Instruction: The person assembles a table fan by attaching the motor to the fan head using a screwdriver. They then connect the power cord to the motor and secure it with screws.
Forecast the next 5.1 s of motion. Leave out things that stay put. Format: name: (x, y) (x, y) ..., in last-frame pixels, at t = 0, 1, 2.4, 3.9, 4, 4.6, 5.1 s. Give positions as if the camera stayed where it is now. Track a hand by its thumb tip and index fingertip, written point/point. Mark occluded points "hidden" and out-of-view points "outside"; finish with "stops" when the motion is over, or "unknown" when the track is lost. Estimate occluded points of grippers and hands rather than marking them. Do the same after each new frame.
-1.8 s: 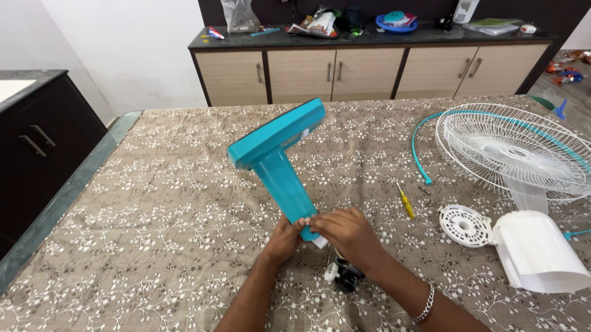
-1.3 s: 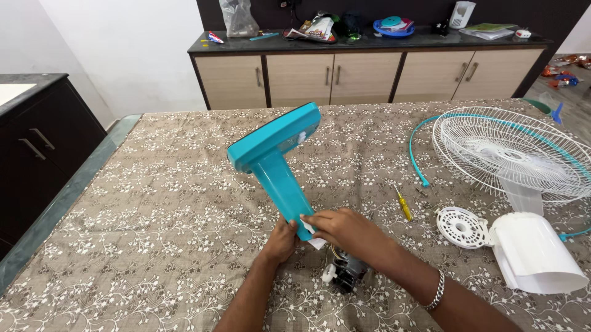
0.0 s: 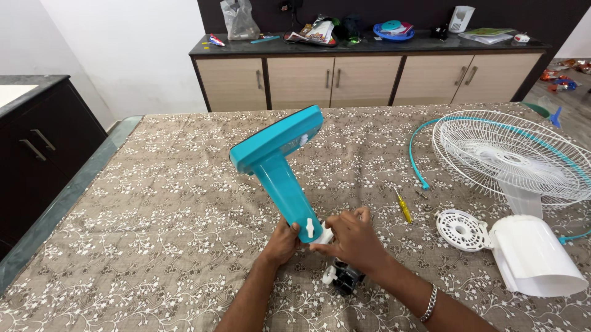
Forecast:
right hand: (315, 254)/(330, 228) (309, 253)/(318, 219) (326, 236)/(303, 230) (306, 236)/(300, 220) (305, 234)/(303, 225) (302, 238)/(308, 220) (303, 249)/(300, 217)

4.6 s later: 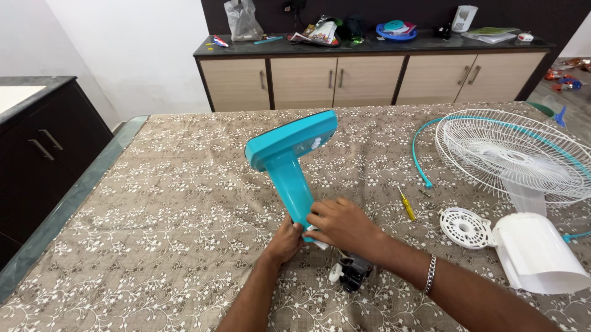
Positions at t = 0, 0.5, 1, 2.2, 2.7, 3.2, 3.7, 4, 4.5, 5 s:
right hand: (307, 237)/(313, 219) (309, 248)/(305, 216) (312, 254)/(313, 231) (314, 250)/(313, 229) (315, 245)/(324, 228) (315, 238)/(317, 222) (322, 232)/(312, 226) (321, 229)/(318, 214) (406, 184)/(406, 183) (427, 194)/(429, 191)

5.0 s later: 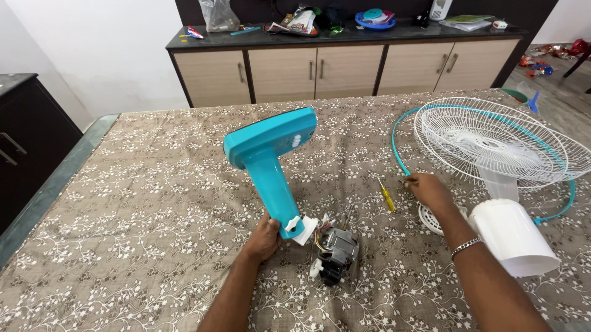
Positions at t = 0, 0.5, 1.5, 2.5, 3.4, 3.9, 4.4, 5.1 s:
small metal bolt: hidden hidden (321, 196) (322, 202) (320, 204) (318, 210) (317, 210) (315, 218)
left hand: (271, 218)/(284, 206) (275, 215)/(285, 204) (271, 216)/(255, 217) (318, 210)/(319, 201) (315, 215)/(316, 205) (314, 218)/(315, 210) (312, 218)/(312, 210) (314, 221)/(308, 217)
right hand: (405, 186)/(407, 182) (390, 172)/(389, 174) (326, 200)/(323, 197) (332, 208)/(330, 195) (333, 211)/(327, 203) (327, 212)/(322, 210) (325, 214)/(321, 211) (323, 226)/(324, 221)

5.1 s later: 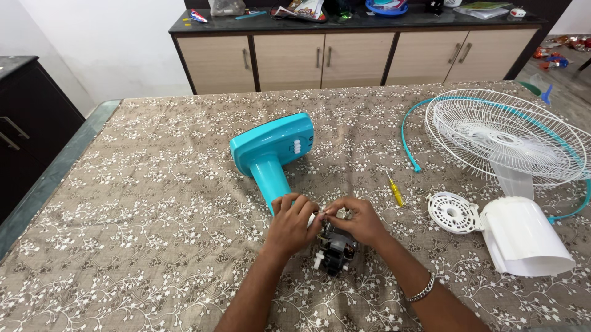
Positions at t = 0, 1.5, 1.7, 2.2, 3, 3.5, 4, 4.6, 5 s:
left hand: (321, 215)/(314, 211) (322, 218)/(311, 214) (316, 221)/(312, 209) (320, 218)/(314, 213) (317, 219)/(310, 209) (319, 221)/(310, 209) (319, 221)/(309, 210) (319, 223)/(311, 213) (304, 205)/(300, 213)

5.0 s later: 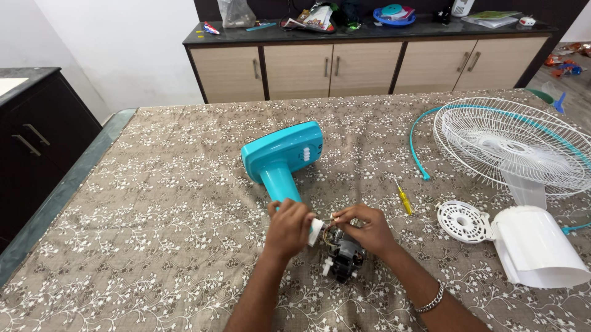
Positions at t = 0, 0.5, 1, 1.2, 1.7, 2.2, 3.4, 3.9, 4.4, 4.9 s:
teal fan base and stand: (279, 172) (279, 172) (279, 172) (279, 172) (279, 172) (282, 174) (270, 157) (278, 153) stops
white wing knob: hidden (297, 224) (297, 224) (297, 224) (297, 224) (299, 221) (304, 209) (312, 209) stops
small metal bolt: (331, 220) (333, 217) (339, 210) (340, 207) (342, 207) (331, 223) (317, 226) (317, 219) (313, 216) hidden
left hand: (311, 212)/(307, 219) (266, 210)/(266, 205) (251, 222)/(250, 213) (272, 211)/(254, 196) (301, 236)/(305, 218) (297, 207)/(301, 215) (296, 197)/(290, 191) (305, 196)/(294, 190) (303, 197)/(294, 189) (302, 199)/(294, 194)
right hand: (339, 226)/(338, 223) (339, 221)/(340, 218) (343, 217)/(343, 213) (342, 214)/(342, 202) (344, 214)/(342, 200) (336, 228)/(332, 221) (324, 239)/(324, 234) (319, 222)/(319, 218) (313, 219)/(313, 217) (313, 213)/(316, 213)

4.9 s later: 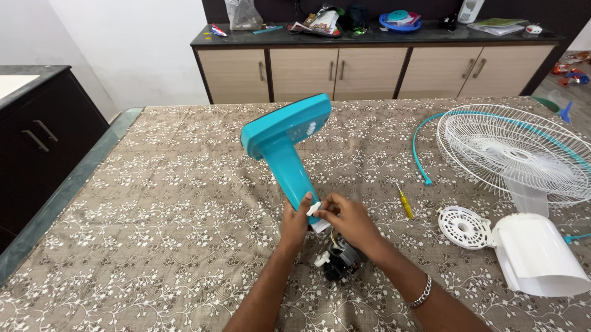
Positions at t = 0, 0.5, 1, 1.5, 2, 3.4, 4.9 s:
teal fan base and stand: (284, 152) (282, 156) (289, 156) (302, 143) (321, 138) (307, 157) (312, 155)
fan motor with white bracket: (342, 258) (339, 263) (347, 267) (355, 255) (338, 255) (340, 254) (343, 252)
white wing knob: (314, 208) (314, 207) (322, 203) (341, 195) (354, 197) hidden hidden
left hand: (306, 197)/(299, 193) (303, 195)/(303, 188) (299, 199)/(302, 193) (321, 203)/(307, 183) (345, 211)/(316, 173) (342, 196)/(310, 189) (251, 226)/(253, 224)
right hand: (317, 211)/(321, 211) (315, 243)/(319, 214) (317, 229)/(326, 206) (333, 222)/(338, 206) (344, 217)/(344, 207) (341, 204)/(333, 211) (354, 198)/(337, 205)

